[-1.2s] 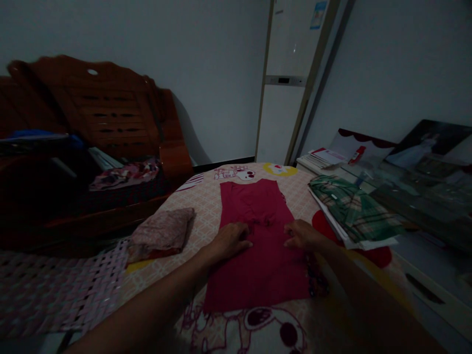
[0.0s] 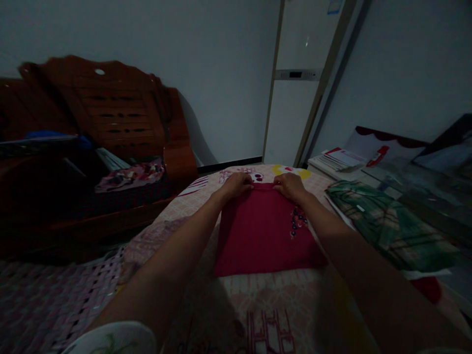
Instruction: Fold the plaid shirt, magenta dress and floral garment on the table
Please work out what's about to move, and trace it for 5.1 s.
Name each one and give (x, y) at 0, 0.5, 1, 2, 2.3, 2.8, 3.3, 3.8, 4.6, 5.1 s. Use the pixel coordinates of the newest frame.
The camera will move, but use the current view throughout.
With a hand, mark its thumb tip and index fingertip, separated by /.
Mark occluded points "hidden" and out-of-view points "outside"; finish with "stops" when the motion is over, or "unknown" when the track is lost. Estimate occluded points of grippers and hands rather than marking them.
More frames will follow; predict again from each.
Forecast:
magenta dress: (265, 228) (263, 228) (262, 227) (263, 226) (264, 223) (269, 239) (270, 240) (269, 237) (265, 239) (270, 240)
left hand: (252, 187)/(252, 187) (257, 205)/(258, 195) (251, 208)/(252, 197) (236, 196)/(233, 193) (236, 189)/(237, 182) (234, 235)/(243, 226) (239, 261)/(244, 258) (260, 234)/(263, 219) (215, 205)/(220, 205) (232, 229)/(227, 236)
right hand: (273, 187)/(273, 186) (270, 202)/(268, 193) (273, 209)/(272, 199) (283, 194)/(280, 190) (288, 189)/(284, 185) (310, 235)/(302, 233) (321, 247)/(304, 243) (292, 228)/(283, 217) (297, 228)/(288, 220) (311, 229)/(306, 228)

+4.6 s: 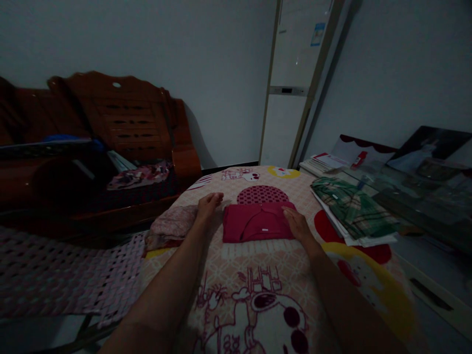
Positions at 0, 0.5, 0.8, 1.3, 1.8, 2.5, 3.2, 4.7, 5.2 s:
left hand: (221, 193)/(224, 195) (234, 212)/(230, 219) (232, 223)/(231, 226) (234, 220)/(234, 219) (235, 218)/(231, 223) (234, 227)/(233, 221) (255, 226)/(258, 211) (233, 212)/(234, 207) (235, 212)/(229, 212)
right hand: (285, 212)/(279, 208) (297, 214)/(294, 214) (296, 215)/(293, 215) (240, 244)/(232, 233) (246, 225)/(242, 228) (264, 217)/(257, 214) (280, 217)/(275, 210) (292, 214)/(293, 212) (292, 211)/(292, 210)

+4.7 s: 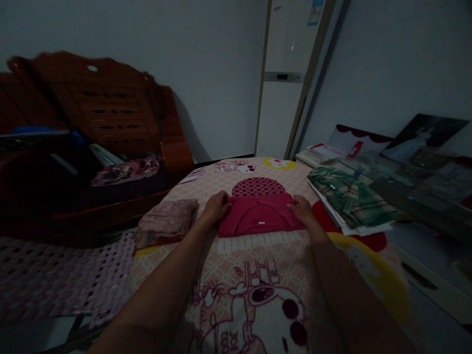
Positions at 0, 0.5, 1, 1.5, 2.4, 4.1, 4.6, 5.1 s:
magenta dress: (260, 214) (260, 215) (260, 215) (260, 214) (310, 182) (348, 194) stops
pink floral garment: (167, 220) (167, 220) (167, 220) (167, 220) (167, 220) (157, 224) (163, 204) (274, 216)
left hand: (228, 205)/(228, 200) (230, 205)/(224, 205) (232, 203)/(228, 205) (232, 207)/(227, 209) (278, 156)/(280, 152) (197, 206)/(201, 198) (172, 173)/(170, 170) (267, 178)/(264, 178)
right hand: (289, 205)/(289, 204) (288, 202)/(288, 202) (288, 202)/(291, 197) (287, 206)/(291, 209) (342, 190)/(340, 191) (271, 212)/(268, 215) (271, 212)/(268, 215) (279, 203)/(278, 211)

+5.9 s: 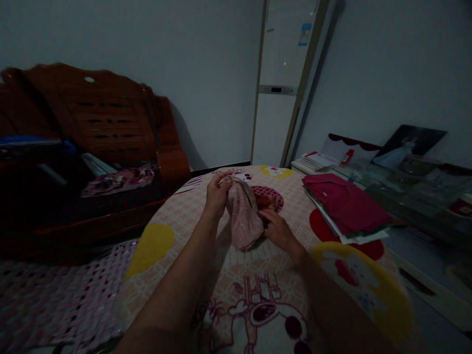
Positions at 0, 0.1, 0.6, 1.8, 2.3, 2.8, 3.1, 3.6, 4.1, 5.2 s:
pink floral garment: (245, 213) (247, 215) (245, 217) (263, 222) (263, 223) (262, 223) (263, 223) (263, 223) (264, 221) (260, 214)
left hand: (234, 181)/(232, 174) (237, 181)/(237, 172) (232, 178)/(232, 170) (268, 217)/(267, 216) (272, 213)/(267, 213) (267, 212)/(267, 211) (267, 217)/(267, 212) (266, 217)/(267, 210) (264, 215)/(267, 208) (253, 198)/(250, 201)
right hand: (263, 227)/(257, 215) (264, 222)/(258, 219) (259, 227)/(261, 228) (279, 215)/(279, 207) (279, 213)/(278, 205) (279, 213)/(280, 207) (278, 214)/(279, 207) (278, 212)/(279, 206) (276, 214)/(276, 203) (285, 204)/(282, 199)

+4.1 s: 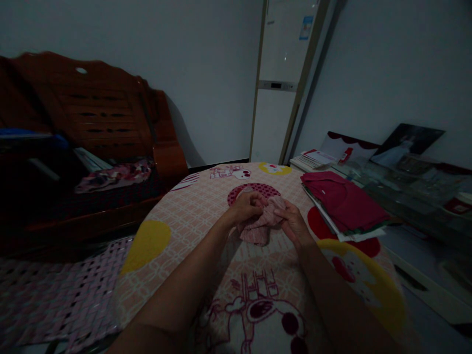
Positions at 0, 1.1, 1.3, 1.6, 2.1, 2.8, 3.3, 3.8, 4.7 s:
pink floral garment: (262, 218) (258, 211) (250, 215) (242, 207) (248, 206) (249, 223) (256, 231) (281, 212) (267, 203)
left hand: (262, 213)/(265, 206) (251, 195)/(248, 198) (244, 183)/(245, 186) (228, 176)/(231, 179) (216, 178)/(219, 178) (229, 189)/(229, 180) (273, 206)/(278, 200) (282, 241)/(280, 216) (241, 194)/(240, 193)
right hand: (274, 212)/(274, 200) (284, 201)/(281, 196) (275, 205)/(272, 198) (252, 242)/(248, 226) (280, 212)/(278, 207) (269, 219)/(262, 218) (270, 212)/(267, 209) (311, 200)/(312, 202) (297, 198)/(291, 204)

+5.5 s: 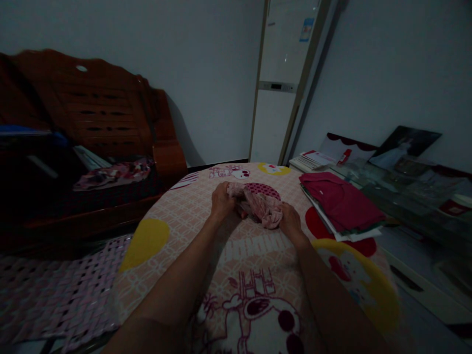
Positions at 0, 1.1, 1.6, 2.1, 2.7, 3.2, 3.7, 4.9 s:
pink floral garment: (260, 206) (270, 199) (273, 216) (251, 253) (242, 217) (241, 220) (248, 217) (244, 209)
left hand: (233, 198)/(234, 190) (236, 194)/(240, 190) (240, 171)/(250, 166) (245, 206)/(240, 205) (218, 187)/(218, 186) (212, 206)/(214, 194) (209, 203)/(212, 194) (269, 241)/(275, 235)
right hand: (278, 213)/(274, 211) (289, 196)/(288, 194) unknown

